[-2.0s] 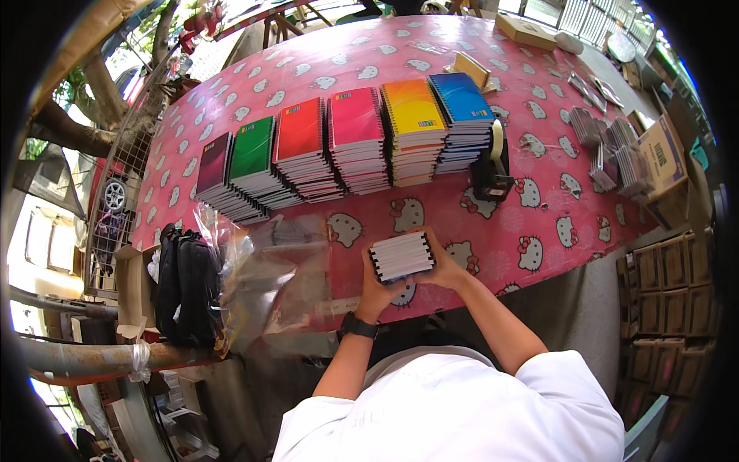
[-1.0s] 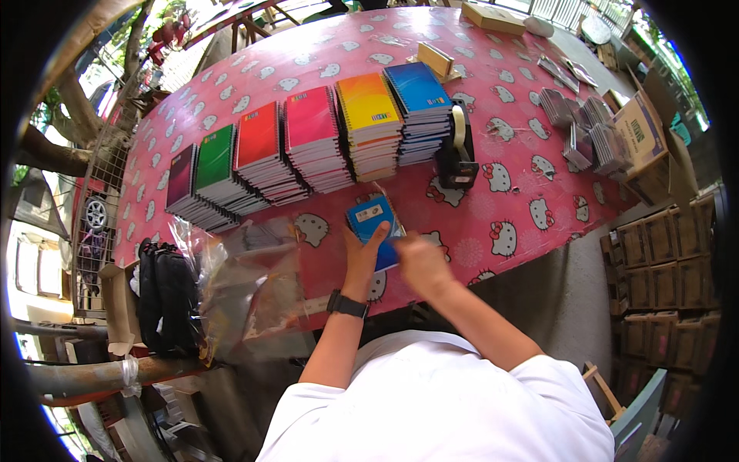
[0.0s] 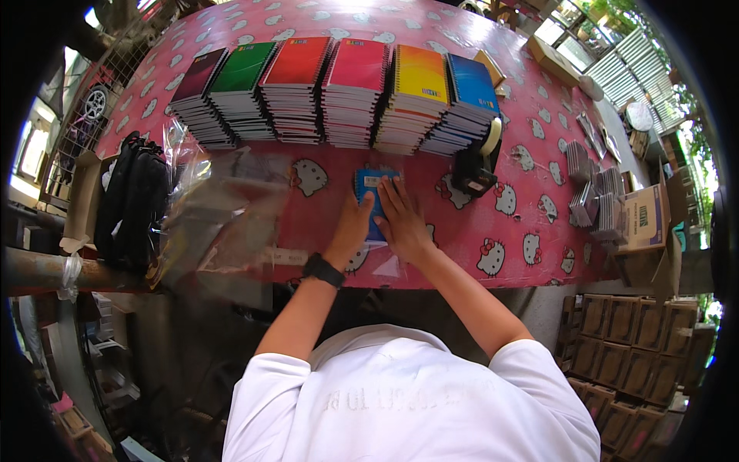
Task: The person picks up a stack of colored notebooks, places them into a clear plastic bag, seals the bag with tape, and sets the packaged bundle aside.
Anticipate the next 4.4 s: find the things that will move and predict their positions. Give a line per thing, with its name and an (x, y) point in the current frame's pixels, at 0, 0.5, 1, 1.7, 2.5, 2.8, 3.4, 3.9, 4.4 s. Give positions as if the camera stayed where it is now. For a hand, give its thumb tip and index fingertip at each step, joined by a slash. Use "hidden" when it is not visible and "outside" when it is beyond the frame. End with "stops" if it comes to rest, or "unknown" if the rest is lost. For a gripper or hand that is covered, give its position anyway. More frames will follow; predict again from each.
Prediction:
stack of small spiral notebooks: (378, 206) (376, 203) (382, 206) (386, 204) (378, 203) (391, 207) (388, 203) (389, 217) (389, 220)
clear plastic wrapper: (376, 219) (358, 213) (375, 210) (386, 207) (379, 201) (392, 205) (389, 199) (388, 210) (390, 214)
left hand: (373, 200)/(367, 186) (322, 219)/(324, 204) (342, 216)/(350, 193) (381, 223)/(393, 190) (386, 226)/(387, 173) (390, 228)/(393, 174) (382, 216)/(354, 166) (358, 251)/(352, 203) (356, 256)/(388, 220)
right hand: (378, 218)/(382, 186) (375, 212)/(388, 184) (378, 193)/(388, 195) (375, 233)/(398, 166) (492, 163)/(504, 161) (477, 192)/(483, 189) (401, 225)/(421, 193) (435, 242)/(426, 211) (439, 223)/(421, 197)

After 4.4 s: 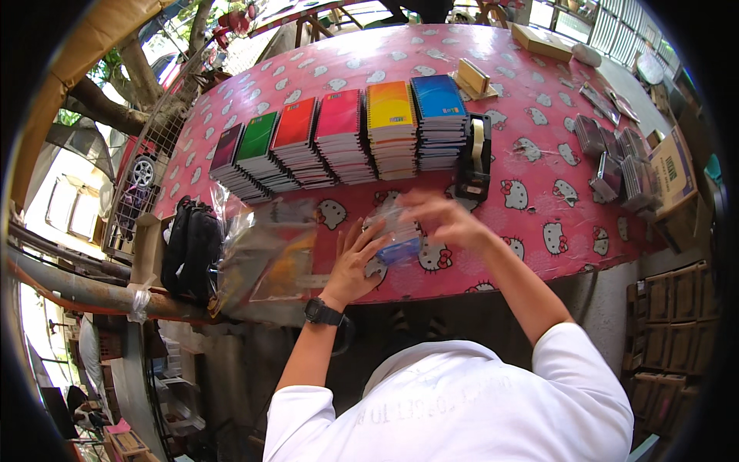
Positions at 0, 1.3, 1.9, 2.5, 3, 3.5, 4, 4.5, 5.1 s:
clear plastic wrapper: (394, 231) (396, 227) (395, 231) (402, 235) (401, 233) (407, 236) (401, 221) (399, 216) (398, 231)
left hand: (376, 273)/(393, 236) (390, 264)/(378, 215) (388, 232)/(386, 215) (391, 250)/(397, 234) (396, 253)/(397, 238) (407, 254)/(398, 221) (401, 272)/(368, 225) (378, 209)/(384, 185) (374, 277)/(387, 247)
right hand: (438, 231)/(414, 211) (438, 237)/(438, 217) (397, 225)/(393, 215) (478, 165)/(486, 156) (441, 203)/(455, 208) (419, 246)/(445, 247) (420, 259)/(425, 215) (430, 183)/(427, 177) (448, 255)/(411, 247)

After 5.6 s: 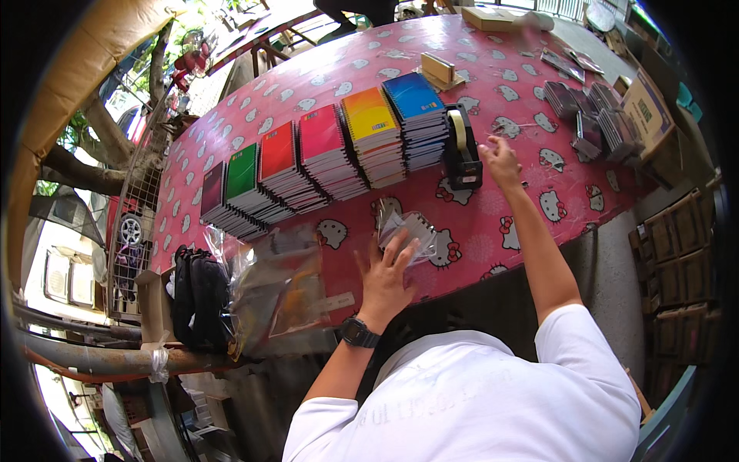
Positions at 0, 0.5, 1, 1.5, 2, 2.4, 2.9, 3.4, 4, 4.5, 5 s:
stack of small spiral notebooks: (409, 240) (405, 241) (409, 235) (399, 237) (404, 246) (403, 248) (400, 248) (402, 248) (407, 250) (427, 245) (575, 153)
clear plastic wrapper: (406, 237) (401, 236) (405, 233) (397, 232) (404, 243) (403, 247) (400, 248) (402, 248) (407, 250) (427, 245) (575, 153)
left hand: (406, 283)/(415, 242) (417, 290)/(420, 243) (410, 282)/(404, 240) (405, 266)/(365, 216) (398, 252)/(397, 237) (411, 268)/(398, 239) (419, 282)/(409, 244) (416, 281)/(409, 245) (414, 282)/(409, 244) (427, 254)/(409, 222) (425, 252)/(416, 236)
right hand: (469, 154)/(472, 145) (472, 198)/(479, 190) (443, 221)/(435, 200) (402, 234)/(404, 225) (403, 261)/(410, 235) (404, 232)/(409, 228) (459, 157)/(466, 157) (463, 158)/(468, 160) (398, 241)/(405, 221) (440, 265)/(437, 230) (559, 179)/(569, 180)

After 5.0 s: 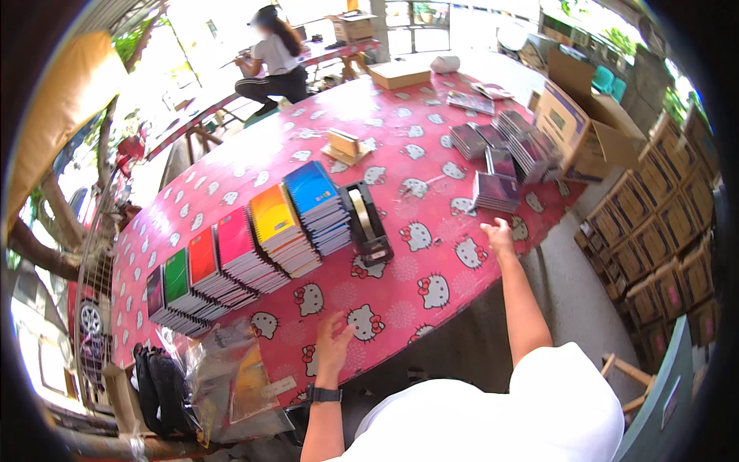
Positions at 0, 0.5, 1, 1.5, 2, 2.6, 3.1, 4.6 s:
stack of small spiral notebooks: (495, 192) (517, 192) (480, 185) (523, 154) (489, 177) stops
clear plastic wrapper: (495, 192) (517, 192) (480, 185) (523, 154) (489, 177) stops
clear plastic wrapper: hidden hidden hidden (247, 371) (254, 377) (262, 333) (334, 325) (327, 338)
purple spiral notebook: (155, 292) (155, 292) (155, 292) (155, 292) (155, 292) (155, 292) (155, 292) (199, 366)
left hand: (355, 327)/(344, 313) (302, 356)/(297, 346) (331, 349)/(324, 338) (284, 363)/(274, 355) (226, 365)/(218, 361) (299, 352)/(294, 341) (321, 342)/(296, 331) (193, 360)/(178, 348)
right hand: (483, 223)/(495, 219) (510, 207)/(532, 195) (456, 207)/(473, 179) (518, 158)/(513, 137) (275, 371)/(266, 371) (268, 323)/(269, 322) (355, 296)/(351, 287) (178, 351)/(171, 343)

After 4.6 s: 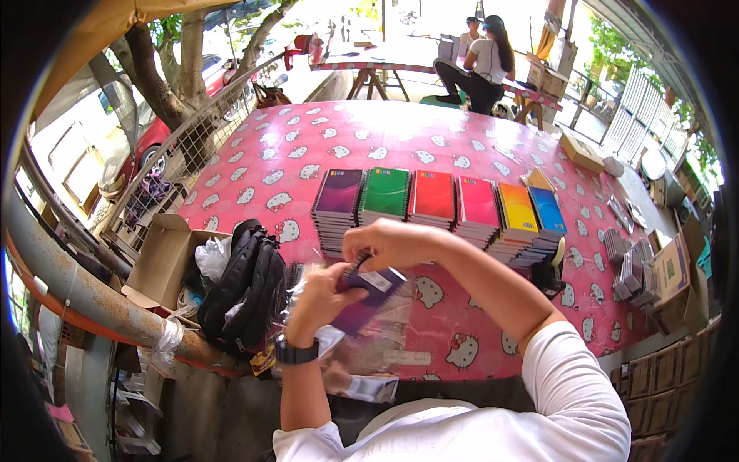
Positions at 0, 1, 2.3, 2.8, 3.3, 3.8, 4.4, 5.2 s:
purple spiral notebook: (367, 297) (446, 347) (447, 353) (445, 353) (443, 355) (442, 354) hidden hidden
green spiral notebook: (386, 192) (469, 322) (440, 302) (437, 309) (454, 292) stops
red spiral notebook: (433, 195) (433, 195) (467, 320) (462, 324) hidden hidden (469, 298) (478, 296)
pink spiral notebook: (478, 202) (478, 202) (478, 202) (485, 281) (449, 320) (444, 321) (450, 311) (456, 299)
yellow spiral notebook: (517, 208) (517, 208) (517, 208) (517, 208) (514, 207) (496, 296) (454, 332) (456, 333)
blue spiral notebook: (547, 210) (547, 210) (547, 210) (547, 210) (547, 210) (547, 210) (547, 210) (562, 218)
left hand: (359, 286)/(347, 262) (453, 315)/(449, 313) (453, 325)/(446, 316) (433, 305)/(433, 306) (447, 328)/(432, 303) (438, 312)/(426, 301) (448, 322)/(436, 304) (452, 325)/(441, 306)
right hand: (359, 268)/(349, 252) (476, 300)/(465, 295) (467, 238)/(470, 220) (494, 297)/(506, 281) (517, 233)/(516, 210) (504, 266)/(495, 257) (458, 356)/(459, 352) (561, 227)/(573, 213)

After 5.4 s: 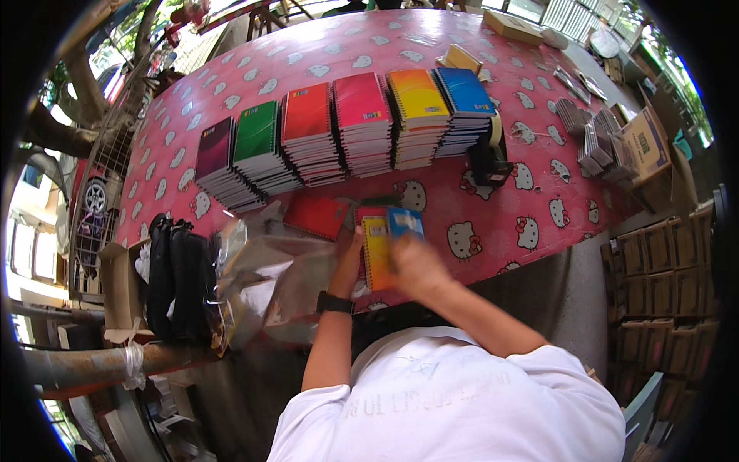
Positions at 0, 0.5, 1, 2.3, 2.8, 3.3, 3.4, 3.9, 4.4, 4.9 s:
clear plastic wrapper: (418, 236) (418, 236) (418, 236) (423, 242) (407, 242) (406, 236) (401, 239) (401, 239) (412, 232) (414, 227)
pink spiral notebook: (369, 215) (389, 215) (385, 220) hidden hidden hidden hidden hidden hidden hidden
yellow spiral notebook: (379, 252) (399, 256) (394, 251) hidden hidden hidden hidden hidden hidden hidden
blue spiral notebook: (405, 231) (431, 273) (412, 266) (387, 235) (388, 238) (396, 238) (396, 238) (396, 235) (423, 222) (425, 222)
left hand: (377, 240)/(372, 227) (406, 247)/(391, 231) (401, 257)/(374, 232) (397, 237)/(374, 218) (388, 236)/(361, 224) (400, 244)/(378, 224) (401, 244)/(379, 221) (399, 244)/(377, 221) (384, 230)/(369, 218) (402, 243)/(399, 230)
right hand: (405, 244)/(402, 221) (419, 227)/(432, 211) (420, 208)/(412, 198) (444, 233)/(452, 213) (452, 245)/(447, 231) (419, 242)/(410, 227) (409, 228)/(402, 209) (413, 240)/(418, 212) (432, 232)/(434, 200) (427, 227)/(426, 211)

